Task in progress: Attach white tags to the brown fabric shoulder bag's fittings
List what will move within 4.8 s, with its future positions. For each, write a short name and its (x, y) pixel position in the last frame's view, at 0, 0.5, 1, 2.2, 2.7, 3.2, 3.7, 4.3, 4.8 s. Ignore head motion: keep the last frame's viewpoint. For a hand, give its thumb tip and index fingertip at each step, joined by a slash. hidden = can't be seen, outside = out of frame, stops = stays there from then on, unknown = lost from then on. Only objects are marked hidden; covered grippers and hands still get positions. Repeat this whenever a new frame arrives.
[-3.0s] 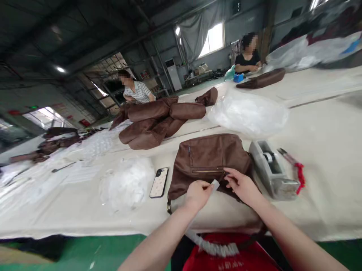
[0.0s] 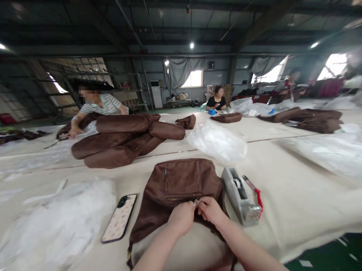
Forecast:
long white paper strip: (196, 203) (195, 205) (195, 205) (196, 206) (182, 234) (185, 241) (163, 245) (185, 250) (195, 243)
piece of clear tape: hidden hidden (254, 205) (195, 208) hidden hidden hidden hidden hidden
right hand: (194, 200)/(198, 211) (256, 199)/(256, 204) (258, 208)/(258, 210) (191, 209)/(196, 215) (194, 213)/(194, 217) (193, 211)/(197, 217) (194, 211)/(200, 221) (195, 214)/(200, 222) (199, 211)/(198, 218)

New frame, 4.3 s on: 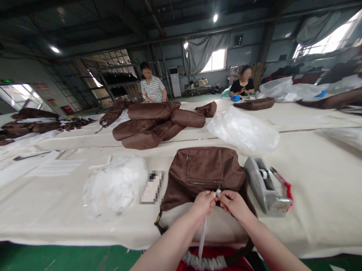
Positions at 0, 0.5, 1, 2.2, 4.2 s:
brown fabric shoulder bag: (206, 172) (205, 175) (208, 174) (219, 182) (209, 171)
long white paper strip: (205, 222) (213, 218) (215, 220) (190, 225) (190, 225)
left hand: (213, 193)/(215, 200) (213, 200)/(214, 205) (170, 192)/(168, 190) (206, 181)/(206, 172) (115, 206)/(116, 206)

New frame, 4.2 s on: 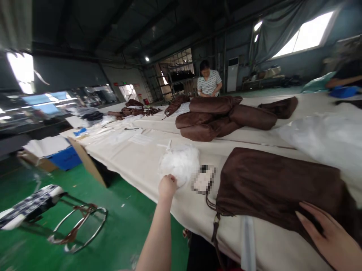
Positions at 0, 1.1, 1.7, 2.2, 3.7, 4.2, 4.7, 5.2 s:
brown fabric shoulder bag: (280, 188) (265, 184) (269, 188) (271, 189) (270, 188) (270, 191) (267, 186) (266, 186)
small white paper tag: hidden (278, 202) (288, 207) (290, 210) (294, 210) (292, 209) (298, 210) (295, 217)
left hand: (174, 180)/(174, 180) (280, 203)/(280, 203) (288, 208)/(292, 209) (291, 213)/(296, 208) (293, 210)/(299, 211) (289, 210)/(294, 210) (286, 218)/(301, 215) (290, 212)/(292, 218)
right hand: (304, 217)/(302, 207) (298, 209)/(293, 211) (300, 212)/(296, 213) (303, 218)/(298, 217) (309, 211)/(300, 215) (299, 213)/(298, 220) (302, 212)/(300, 222) (303, 209)/(300, 224)

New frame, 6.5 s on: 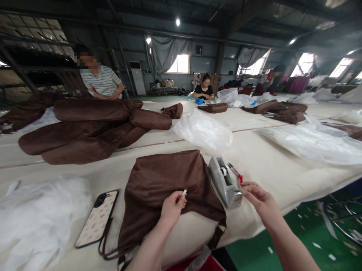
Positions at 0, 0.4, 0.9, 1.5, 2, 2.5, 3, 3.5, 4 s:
piece of clear tape: (240, 187) (240, 199) (190, 195) (186, 195) hidden hidden hidden hidden hidden
right hand: (242, 191)/(241, 194) (242, 201)/(242, 207) (193, 199)/(194, 205) (184, 195)/(186, 199) (182, 195)/(183, 201) (183, 193)/(183, 197) (187, 195)/(191, 200) stops

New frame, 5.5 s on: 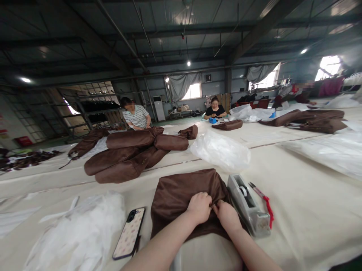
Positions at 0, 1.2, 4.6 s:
brown fabric shoulder bag: (189, 199) (188, 203) (182, 215)
left hand: (210, 208)/(210, 206) (177, 225)/(173, 203) outside
right hand: (215, 206)/(217, 210) (214, 213)/(214, 210) outside/(160, 270)

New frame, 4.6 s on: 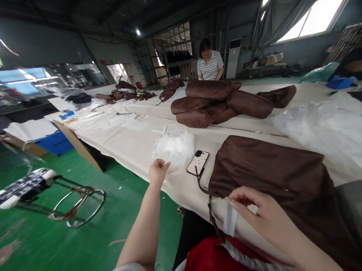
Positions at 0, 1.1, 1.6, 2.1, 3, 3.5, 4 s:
white paper tag: (166, 166) hidden hidden hidden (198, 196) (205, 206) (207, 208)
left hand: (169, 163)/(164, 164) (217, 191)/(216, 174) unknown
right hand: (235, 205)/(232, 203) (238, 220)/(231, 216) (345, 189)/(337, 192) outside (233, 213)/(239, 219) (229, 191)/(228, 193) (227, 187)/(227, 189)

